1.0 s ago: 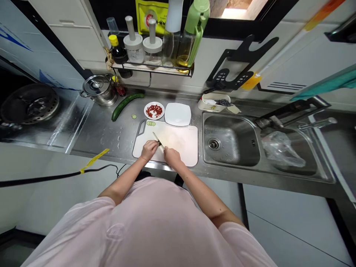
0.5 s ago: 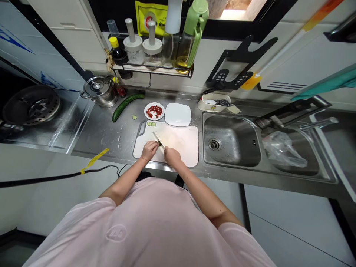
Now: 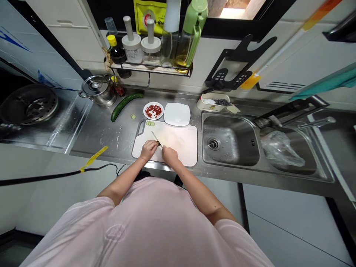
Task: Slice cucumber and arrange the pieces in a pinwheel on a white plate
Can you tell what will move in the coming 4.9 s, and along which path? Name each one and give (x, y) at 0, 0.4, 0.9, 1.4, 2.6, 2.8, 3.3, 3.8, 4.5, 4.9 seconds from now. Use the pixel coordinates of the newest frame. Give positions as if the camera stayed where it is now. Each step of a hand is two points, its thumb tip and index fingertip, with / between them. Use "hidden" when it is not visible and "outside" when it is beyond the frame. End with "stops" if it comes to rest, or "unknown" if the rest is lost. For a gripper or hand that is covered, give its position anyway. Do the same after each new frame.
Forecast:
kitchen knife: (157, 140) (160, 143) (158, 140) (156, 139) (158, 141) (161, 144) (157, 139) (158, 140) (162, 146) (163, 149)
right hand: (164, 150)/(164, 151) (166, 152)/(166, 153) (164, 149)/(164, 150) (164, 149)/(163, 149) (166, 152)/(164, 152) (167, 154)/(167, 155) (165, 150)/(163, 150) (166, 152)/(164, 152) (170, 158)/(169, 158) (172, 160)/(171, 160)

